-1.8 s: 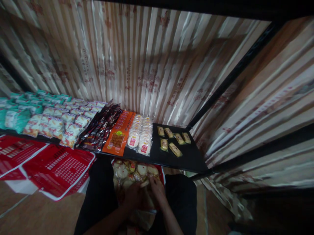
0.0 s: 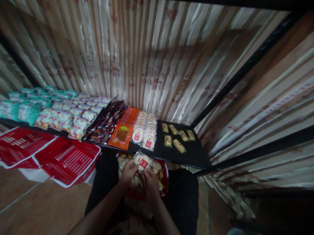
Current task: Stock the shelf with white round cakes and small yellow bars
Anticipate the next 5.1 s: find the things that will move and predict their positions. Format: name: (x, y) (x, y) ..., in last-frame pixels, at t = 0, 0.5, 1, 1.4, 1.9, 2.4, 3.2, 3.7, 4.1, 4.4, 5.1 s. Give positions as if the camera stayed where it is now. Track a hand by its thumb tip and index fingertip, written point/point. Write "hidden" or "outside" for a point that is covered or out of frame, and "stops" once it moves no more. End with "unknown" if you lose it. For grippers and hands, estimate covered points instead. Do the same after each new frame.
wrapped white round cake: (143, 161) (140, 161) (139, 148) (138, 141) (137, 139) stops
right hand: (145, 169)/(144, 168) (145, 161)/(145, 158) (144, 148)/(144, 146) (149, 143)/(151, 136) (148, 143)/(151, 136) (147, 143)/(151, 136) (147, 141)/(150, 134) (149, 140)/(152, 133) (149, 152)/(150, 145) (140, 174)/(137, 170) (141, 174)/(138, 172)

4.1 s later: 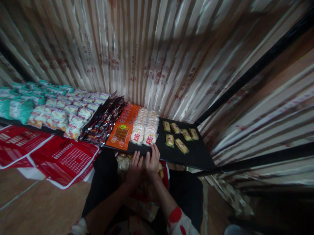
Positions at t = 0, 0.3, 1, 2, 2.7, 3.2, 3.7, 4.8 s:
wrapped white round cake: hidden hidden hidden (135, 175) (135, 169) (140, 166) (146, 156) (149, 143)
left hand: (141, 167)/(143, 158) (132, 181)/(135, 173) (135, 184)/(136, 178) (136, 166)/(135, 170) (132, 162)/(131, 162) (137, 165)/(134, 161) (144, 157)/(141, 155) (145, 154)/(147, 147)
right hand: (149, 154)/(151, 145) (140, 176)/(137, 171) (141, 174)/(137, 172) (137, 171)/(134, 168) (139, 170)/(138, 167) (146, 164)/(146, 161) (150, 156)/(152, 150) (153, 144)/(156, 139)

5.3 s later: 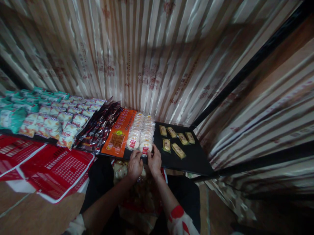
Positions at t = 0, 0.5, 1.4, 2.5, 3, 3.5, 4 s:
wrapped white round cake: hidden hidden hidden (134, 180) (135, 178) (130, 175) (132, 171)
left hand: (140, 161)/(143, 153) (139, 169)/(143, 164) (123, 178)/(124, 173) (138, 196)/(142, 188) (132, 193)/(132, 183) (128, 185)/(121, 172) (125, 177)/(124, 164)
right hand: (150, 151)/(153, 145) (150, 160)/(152, 153) (129, 181)/(126, 172) (140, 177)/(137, 177) (138, 182)/(135, 181) (133, 182)/(130, 180) (137, 175)/(137, 170)

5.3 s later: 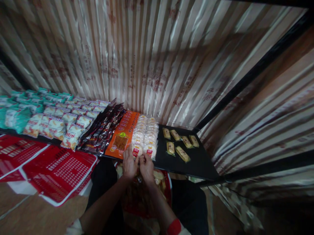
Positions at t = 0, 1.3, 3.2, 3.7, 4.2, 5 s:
wrapped white round cake: (150, 151) (150, 149) (152, 145) (152, 144) (152, 145) (153, 147)
wrapped white round cake: (136, 151) (138, 147) (139, 146) stops
left hand: (137, 155)/(132, 145) (138, 151)/(134, 142) (152, 152)/(156, 143) (153, 150)/(157, 141) (156, 149)/(156, 141) (144, 154)/(145, 144)
right hand: (142, 156)/(141, 153) (150, 151)/(156, 142) unknown

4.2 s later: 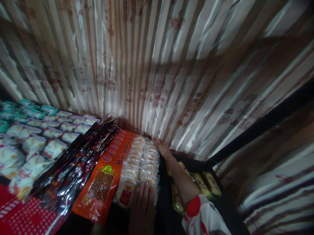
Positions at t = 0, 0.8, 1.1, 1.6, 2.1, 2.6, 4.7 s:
wrapped white round cake: (126, 194) (127, 190) (128, 189) (128, 187) (127, 186) (128, 184) (125, 184)
small yellow wrapped bar: (177, 198) hidden hidden hidden (167, 193) stops
left hand: (152, 204)/(152, 188) (134, 208)/(135, 194) (134, 205)/(136, 190) (131, 210)/(133, 193) (133, 209)/(130, 194) (133, 209)/(131, 193) (145, 199)/(144, 180)
right hand: (157, 136)/(153, 140) (142, 137)/(141, 135) (142, 137)/(141, 135) (163, 177)/(169, 164) (149, 192)/(156, 179) (149, 190)/(158, 177) unknown

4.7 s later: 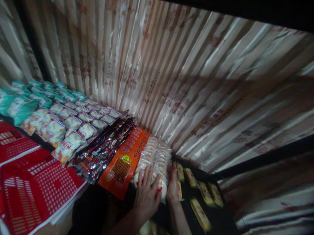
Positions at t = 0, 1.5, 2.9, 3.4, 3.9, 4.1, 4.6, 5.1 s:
wrapped white round cake: (142, 175) (140, 182) stops
wrapped white round cake: hidden hidden hidden hidden outside outside outside (156, 223)
left hand: (159, 191)/(160, 175) outside/(134, 234) outside outside outside outside outside (146, 224)/(148, 215)

